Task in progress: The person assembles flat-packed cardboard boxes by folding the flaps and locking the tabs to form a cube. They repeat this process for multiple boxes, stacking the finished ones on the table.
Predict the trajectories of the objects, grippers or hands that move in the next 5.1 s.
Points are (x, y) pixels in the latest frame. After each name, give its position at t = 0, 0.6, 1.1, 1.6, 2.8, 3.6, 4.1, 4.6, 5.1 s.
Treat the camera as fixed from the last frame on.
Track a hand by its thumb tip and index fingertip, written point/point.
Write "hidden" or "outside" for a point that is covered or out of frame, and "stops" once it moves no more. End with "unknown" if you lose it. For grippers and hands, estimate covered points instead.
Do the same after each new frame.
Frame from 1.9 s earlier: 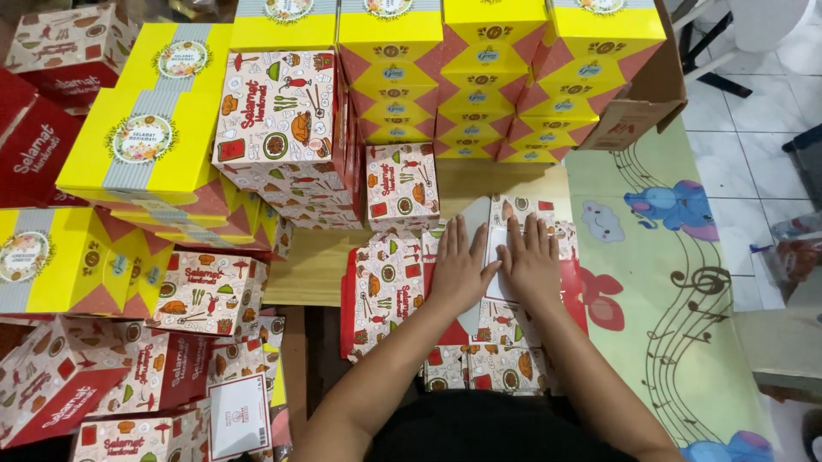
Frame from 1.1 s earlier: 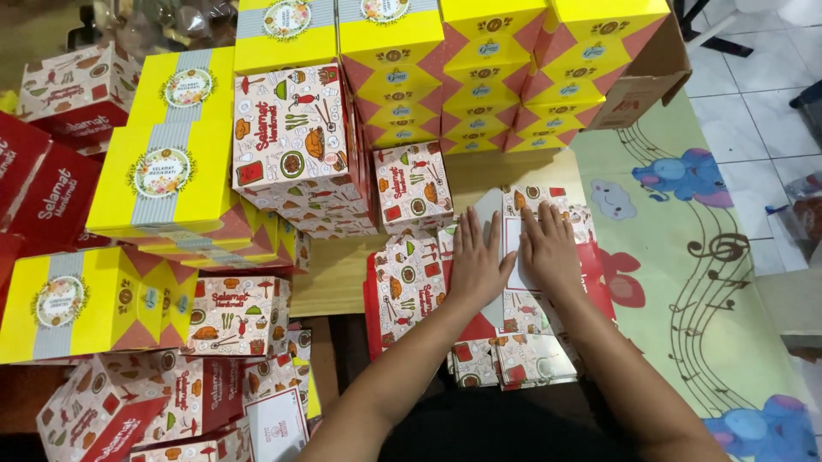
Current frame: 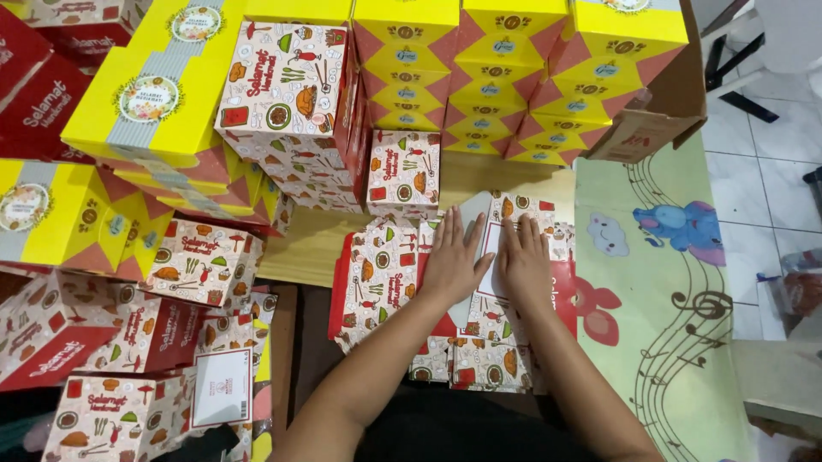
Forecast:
red and white food-print flat cardboard box: (507, 272) (507, 270) (502, 276) (497, 278) (524, 263) (518, 256) stops
left hand: (495, 254)/(481, 215) (496, 252)/(484, 215) (482, 330)/(465, 279) (468, 340)/(456, 288) (463, 338)/(470, 294) (472, 280)/(484, 267) (500, 238)/(488, 200) (492, 216)/(490, 202) (493, 240)/(492, 212)
right hand: (502, 248)/(505, 221) (500, 252)/(500, 223) (501, 251)/(498, 221) (472, 256)/(491, 223) (606, 277)/(617, 246) (551, 271)/(563, 234) (511, 263)/(516, 238) (512, 262)/(516, 239) (466, 319)/(493, 262)

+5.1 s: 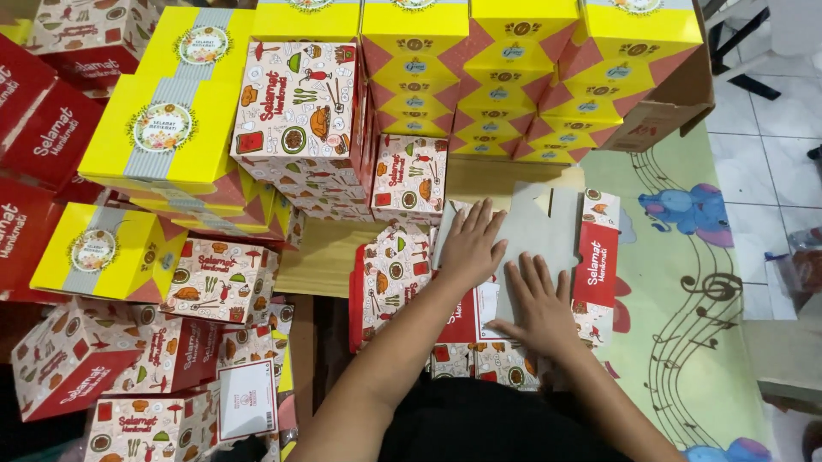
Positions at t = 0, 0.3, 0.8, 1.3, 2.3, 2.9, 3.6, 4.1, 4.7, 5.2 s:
red and white food-print flat cardboard box: (530, 254) (530, 251) (529, 250) (530, 251) (534, 252) (535, 253) (537, 253) (542, 254) (544, 248) (479, 244)
left hand: (506, 242)/(503, 213) (507, 241)/(503, 212) (506, 240)/(504, 212) (505, 239)/(503, 212) (521, 231)/(515, 204) (530, 227)/(528, 225) (515, 236)/(520, 211) (450, 248)/(459, 228) (433, 243)/(440, 231) (457, 288)/(469, 287)
right hand: (483, 321)/(507, 263) (492, 325)/(496, 283) (517, 330)/(501, 286) (529, 338)/(492, 300) (510, 266)/(529, 232) (507, 268)/(542, 233) (579, 303)/(614, 253) (631, 309)/(635, 266) (637, 305)/(624, 278) (550, 311)/(520, 294)

